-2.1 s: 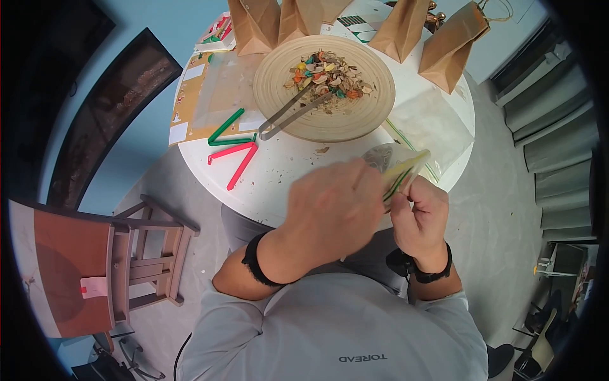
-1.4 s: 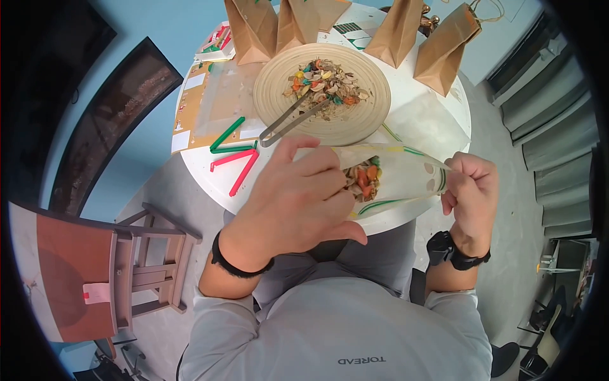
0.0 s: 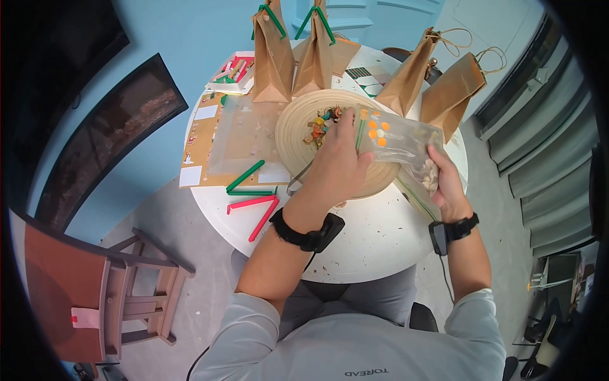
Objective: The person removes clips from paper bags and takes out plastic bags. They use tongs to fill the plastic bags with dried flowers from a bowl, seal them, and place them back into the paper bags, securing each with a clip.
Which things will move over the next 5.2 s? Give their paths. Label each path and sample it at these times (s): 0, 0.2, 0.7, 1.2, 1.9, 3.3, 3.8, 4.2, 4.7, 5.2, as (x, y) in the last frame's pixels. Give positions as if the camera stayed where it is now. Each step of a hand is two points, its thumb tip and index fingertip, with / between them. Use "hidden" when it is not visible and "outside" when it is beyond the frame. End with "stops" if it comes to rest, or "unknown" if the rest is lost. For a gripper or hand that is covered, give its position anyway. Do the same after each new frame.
clear zip bag with orange dots: (398, 143) (395, 138) (389, 129) (388, 126) (378, 107) (378, 97) (383, 100) (386, 97) stops
left hand: (365, 154)/(347, 112) (360, 158)/(343, 117) (355, 161)/(339, 126) (364, 164)/(349, 132) (358, 160)/(338, 129) (356, 153)/(342, 120) (354, 148)/(342, 122) (355, 141)/(344, 113) (352, 136)/(343, 110) (350, 131)/(338, 103)
right hand: (429, 147)/(418, 139) (421, 131)/(416, 126) (410, 117)/(416, 107) (414, 98)/(409, 98) (392, 69)/(390, 63) (385, 58)/(384, 52) (392, 54)/(390, 47) (396, 48)/(393, 43) (403, 49)/(400, 46) (419, 49)/(419, 52)

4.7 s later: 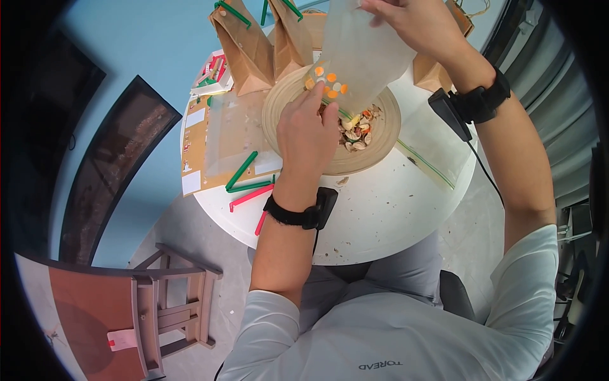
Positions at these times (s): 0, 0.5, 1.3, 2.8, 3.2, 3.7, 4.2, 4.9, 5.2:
clear zip bag with orange dots: (362, 52) (360, 53) (368, 49) (448, 232) (461, 185) (452, 163) (444, 159) (433, 175) (434, 175)
left hand: (335, 106)/(320, 82) (331, 102)/(312, 76) (336, 100)/(307, 72) (449, 301)/(481, 292) (466, 234)/(470, 220) (444, 199)/(450, 188) (443, 202)/(440, 184) (413, 205)/(412, 202) (416, 217)/(411, 214)
right hand: (361, 1)/(360, 0) outside/(382, 1) (402, 13)/(397, 15) (483, 200)/(465, 197) (510, 211)/(517, 196) (474, 205)/(480, 198) (467, 169)/(473, 168) (435, 215)/(457, 205) (446, 204)/(456, 208)

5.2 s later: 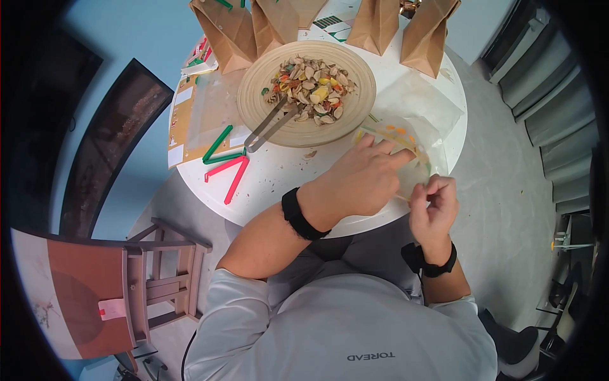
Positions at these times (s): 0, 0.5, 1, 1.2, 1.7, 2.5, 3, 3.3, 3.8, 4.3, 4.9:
clear zip bag with orange dots: (404, 152) (397, 139) (381, 118) (380, 106) (383, 87) (373, 94) (379, 91) (375, 92) (374, 95) (391, 87) (379, 94)
metal tongs: (270, 125) (270, 125) (270, 125) (270, 125) (282, 113) (285, 107) (286, 99) (285, 98) (318, 91) (289, 114) (290, 105)
left hand: (381, 196)/(377, 192) (377, 176)/(381, 172) (330, 140)/(333, 110) (273, 132)/(254, 101) (276, 127)/(269, 108) (277, 121)/(267, 108) (277, 112)/(274, 97) (274, 111)/(273, 95) (300, 106)/(300, 87) (279, 132)/(281, 104) (282, 119)/(283, 102)
right hand: (416, 184)/(427, 190) (402, 183)/(405, 158) (395, 155)/(396, 154) (392, 144)/(392, 143) (393, 130)/(396, 128) (383, 120)/(385, 117) (396, 127)/(384, 121) (390, 127)/(379, 122) (385, 132)/(375, 126) (402, 122)/(395, 116) (393, 126)/(385, 121)

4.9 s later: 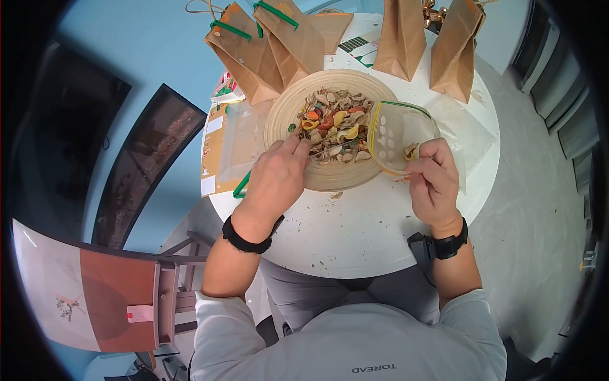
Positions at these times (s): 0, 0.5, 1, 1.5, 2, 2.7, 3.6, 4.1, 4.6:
clear zip bag with orange dots: (403, 137) (403, 136) (409, 133) (403, 136) (401, 138) (419, 130) (409, 134) (406, 137) (421, 129)
metal tongs: (314, 148) (324, 129) (319, 166) (312, 149) (315, 144) (330, 162) (328, 137) (370, 134) (342, 168)
left hand: (307, 162)/(306, 145) (300, 149)/(301, 130) (295, 183)/(299, 158) (294, 166)/(297, 148) (291, 160)/(295, 140) (297, 184)/(303, 154) (303, 154)/(307, 137) (326, 154)/(335, 132) (310, 184)/(314, 157)
right hand: (418, 172)/(409, 169) (415, 171)/(406, 167) (423, 168)/(414, 163) (418, 173)/(408, 169) (414, 174)/(406, 171) (430, 167)/(423, 161) (420, 169)/(414, 165) (414, 173)/(409, 168) (430, 163)/(425, 158)

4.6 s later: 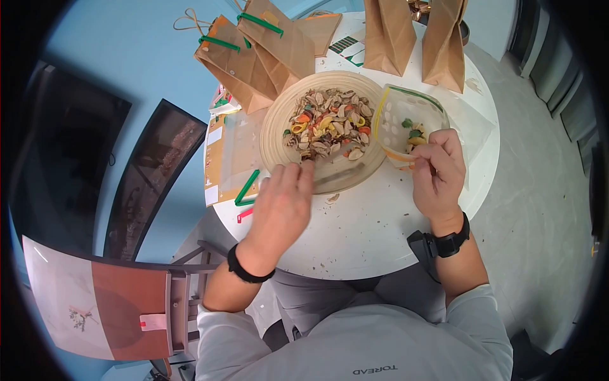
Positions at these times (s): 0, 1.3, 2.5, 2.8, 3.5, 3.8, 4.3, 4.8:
clear zip bag with orange dots: (409, 124) (399, 132) (396, 131) (395, 132) stops
metal tongs: (328, 171) (347, 144) (308, 141) (333, 137) (294, 155) (301, 147) (302, 143) (366, 151)
left hand: (304, 189)/(305, 161) (318, 169)/(325, 139) (295, 156)/(293, 139) (312, 162)/(312, 137) (282, 174)/(279, 149) (289, 158)/(286, 141) (287, 158)/(288, 138) (333, 171)/(342, 144)
right hand: (422, 158)/(415, 153) (411, 165)/(402, 161) (411, 165)/(402, 162) (409, 166)/(400, 162) (412, 166)/(401, 163) (411, 168)/(400, 165) (407, 169)/(397, 166) (405, 171)/(396, 166)

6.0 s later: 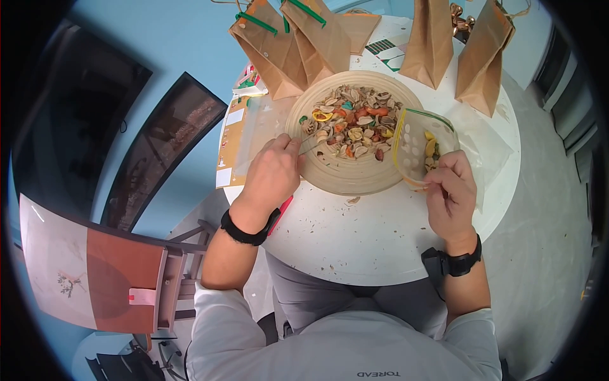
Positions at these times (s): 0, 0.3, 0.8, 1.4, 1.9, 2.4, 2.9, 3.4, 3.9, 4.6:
metal tongs: (308, 146) (342, 136) (287, 134) (300, 143) (351, 157) (334, 138) (333, 136) (398, 151) (357, 160) (341, 136)
left hand: (301, 158)/(298, 142) (324, 156)/(324, 134) (276, 156)/(268, 141) (288, 160)/(283, 149) (334, 176)/(336, 145) (315, 157)/(320, 133) (313, 149)/(320, 130) (365, 164)/(381, 134) (335, 177)/(340, 150) (323, 150)/(327, 130)

